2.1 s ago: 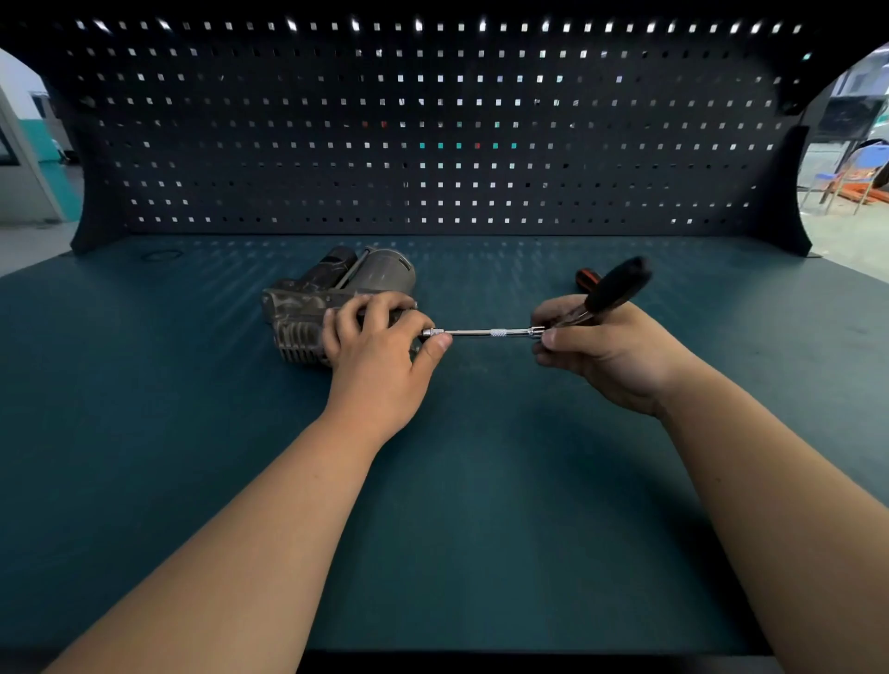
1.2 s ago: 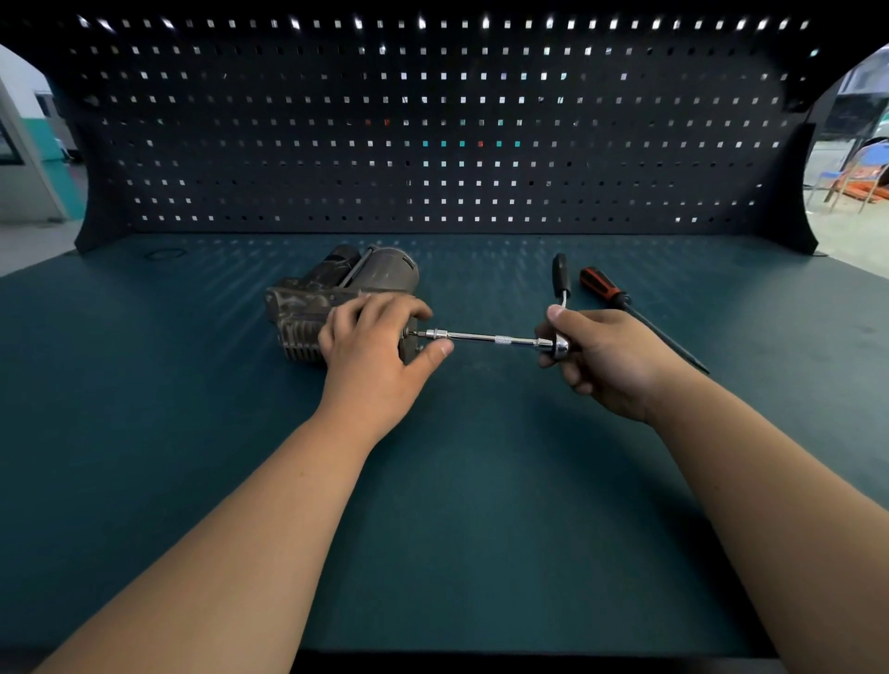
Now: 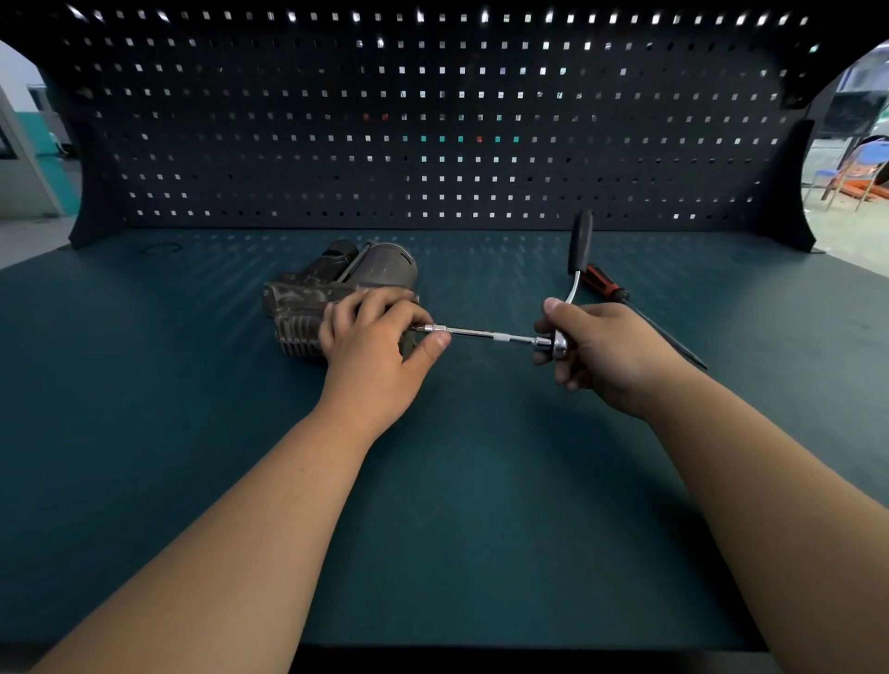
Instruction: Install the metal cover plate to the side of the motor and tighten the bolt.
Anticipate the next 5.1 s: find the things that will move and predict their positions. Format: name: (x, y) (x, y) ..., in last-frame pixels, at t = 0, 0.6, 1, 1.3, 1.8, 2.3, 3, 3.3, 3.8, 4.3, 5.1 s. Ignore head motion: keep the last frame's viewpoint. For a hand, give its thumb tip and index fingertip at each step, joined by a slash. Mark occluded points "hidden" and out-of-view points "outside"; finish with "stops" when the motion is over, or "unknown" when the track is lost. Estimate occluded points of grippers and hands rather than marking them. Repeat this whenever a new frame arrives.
ratchet wrench with black handle and extension bar: (558, 343) (552, 325) (549, 332) (555, 331) (548, 346) (542, 367) (545, 367) (545, 367) (541, 364) (545, 366) (551, 378)
left hand: (442, 328)/(428, 323) (441, 325)/(429, 320) (442, 329)/(426, 317) (444, 342)/(424, 306) (439, 364)/(419, 287) (433, 379)/(405, 284) (437, 370)/(404, 284) (436, 369)/(403, 283) (435, 372)/(404, 284) (433, 370)/(404, 286) (439, 376)/(430, 374)
right hand: (543, 301)/(536, 332) (544, 345)/(524, 315) (542, 339)/(539, 318) (545, 319)/(544, 323) (535, 347)/(533, 341) (535, 367)/(532, 361) (544, 366)/(538, 363) (543, 365)/(538, 361) (540, 366)/(537, 359) (541, 373)/(532, 363) (532, 348)/(540, 375)

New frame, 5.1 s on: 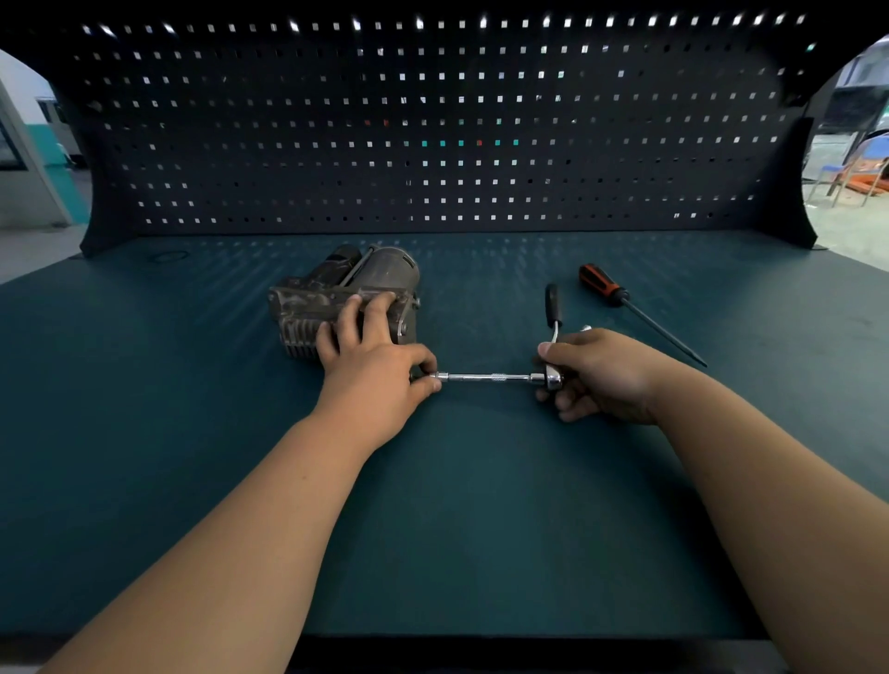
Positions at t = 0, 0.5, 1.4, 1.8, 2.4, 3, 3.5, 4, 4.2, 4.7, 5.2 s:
left hand: (442, 376)/(433, 375) (442, 376)/(434, 374) (446, 379)/(430, 377) (445, 377)/(429, 375) (477, 389)/(472, 370) (478, 371)/(476, 365) (481, 390)/(473, 378) (530, 375)/(512, 374) (530, 380)/(507, 384) stops
right hand: (533, 348)/(540, 374) (544, 391)/(524, 373) (543, 372)/(536, 372) (553, 384)/(537, 367) (540, 352)/(553, 378) (543, 339)/(550, 355) (558, 338)/(547, 340) (556, 299)/(551, 320) (555, 307)/(553, 325) (570, 383)/(549, 376) (546, 343)/(553, 357)

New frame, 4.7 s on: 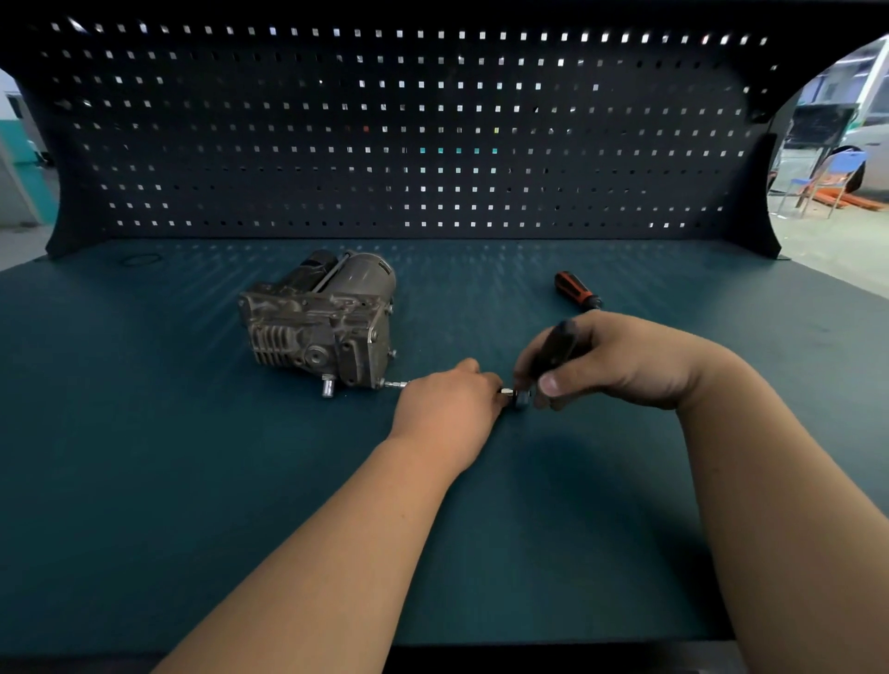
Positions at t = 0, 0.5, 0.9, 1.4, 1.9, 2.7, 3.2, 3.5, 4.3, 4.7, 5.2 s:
right hand: (538, 390)/(517, 383) (518, 350)/(526, 364) (527, 327)/(529, 345) (548, 411)/(530, 388) (513, 345)/(524, 362) (527, 395)/(520, 384) (519, 361)/(526, 373) (512, 356)/(525, 389) (519, 384)/(525, 384) (514, 369)/(526, 382) (505, 358)/(526, 389)

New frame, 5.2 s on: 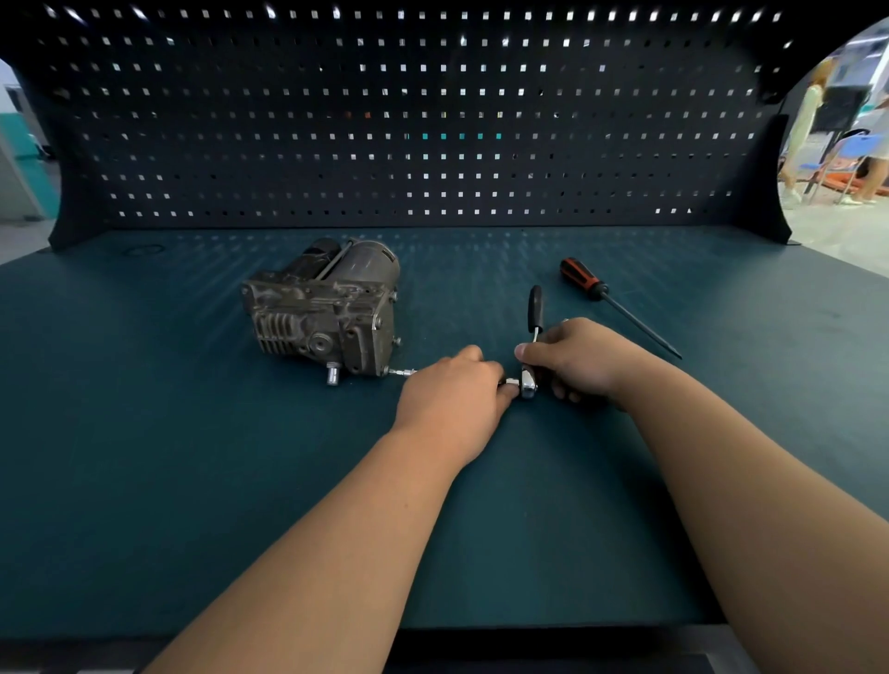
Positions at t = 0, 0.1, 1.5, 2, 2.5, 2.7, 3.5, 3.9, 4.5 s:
right hand: (511, 345)/(533, 376) (511, 346)/(533, 374) (518, 343)/(530, 365) (519, 343)/(530, 362) (519, 377)/(529, 365) (515, 339)/(528, 363) (521, 336)/(537, 358) (524, 368)/(523, 362) (515, 342)/(532, 373)

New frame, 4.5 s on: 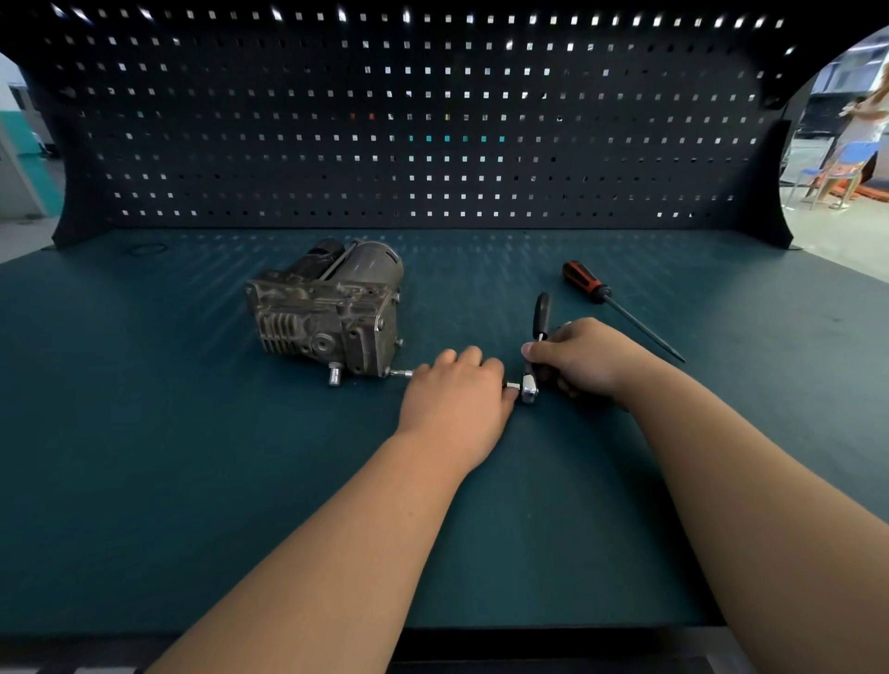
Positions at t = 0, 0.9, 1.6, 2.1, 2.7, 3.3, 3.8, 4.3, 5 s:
right hand: (519, 344)/(535, 375) (531, 392)/(534, 377) (516, 342)/(534, 373) (529, 354)/(529, 357) (521, 337)/(533, 369) (520, 335)/(533, 362) (526, 363)/(529, 361) (519, 344)/(530, 366) (529, 358)/(525, 349)

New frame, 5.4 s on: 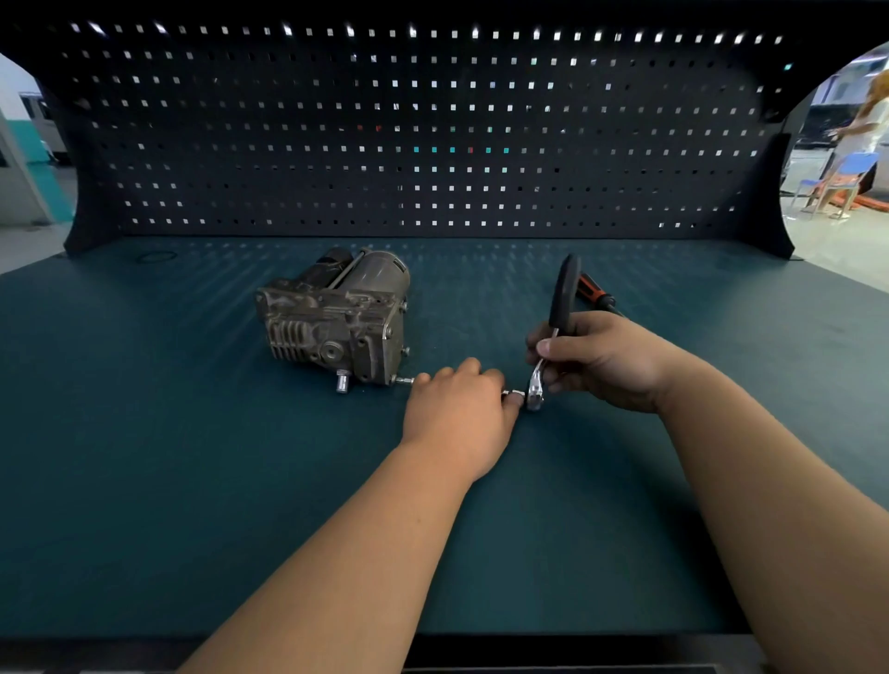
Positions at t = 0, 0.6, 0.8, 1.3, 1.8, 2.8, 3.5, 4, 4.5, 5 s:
right hand: (535, 352)/(529, 349) (525, 351)/(532, 370) (525, 344)/(533, 362) (534, 391)/(509, 383) (524, 351)/(534, 380) (533, 387)/(522, 383) (516, 353)/(532, 382) (528, 371)/(535, 379) (530, 348)/(540, 379) (518, 360)/(541, 390)

